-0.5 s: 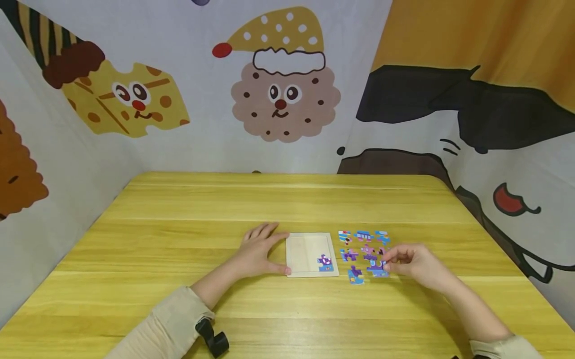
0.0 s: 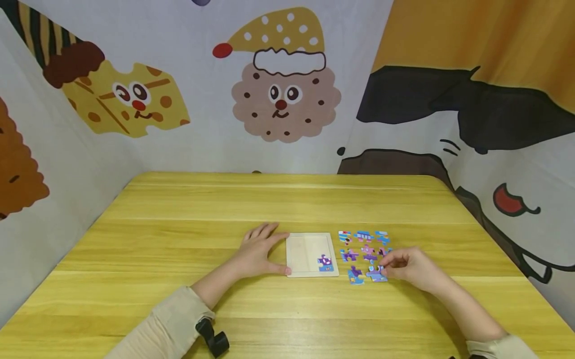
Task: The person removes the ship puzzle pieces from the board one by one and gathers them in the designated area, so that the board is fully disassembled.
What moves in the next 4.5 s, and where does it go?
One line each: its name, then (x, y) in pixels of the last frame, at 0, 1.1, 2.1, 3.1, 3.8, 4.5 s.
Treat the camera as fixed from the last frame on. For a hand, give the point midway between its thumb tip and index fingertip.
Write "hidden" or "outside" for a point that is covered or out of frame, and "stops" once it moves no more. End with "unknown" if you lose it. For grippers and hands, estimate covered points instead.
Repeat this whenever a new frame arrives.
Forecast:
right hand: (384, 271) (379, 268) (342, 264) (327, 267) (327, 266) (328, 262)

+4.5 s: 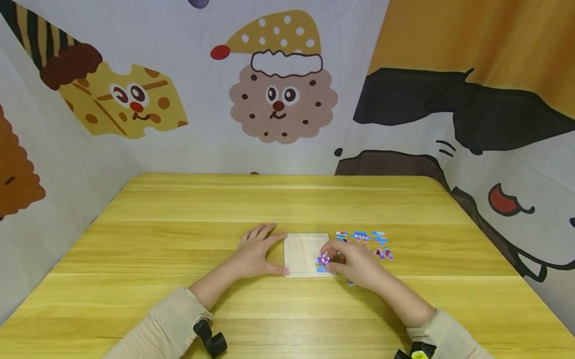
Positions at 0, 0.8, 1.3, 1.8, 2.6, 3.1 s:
blue and purple corner puzzle piece with life ring: (323, 263) (346, 263) (368, 262) (385, 261) (396, 269) hidden
right hand: (325, 262) (348, 260) (371, 259) (388, 259) (397, 266) unknown

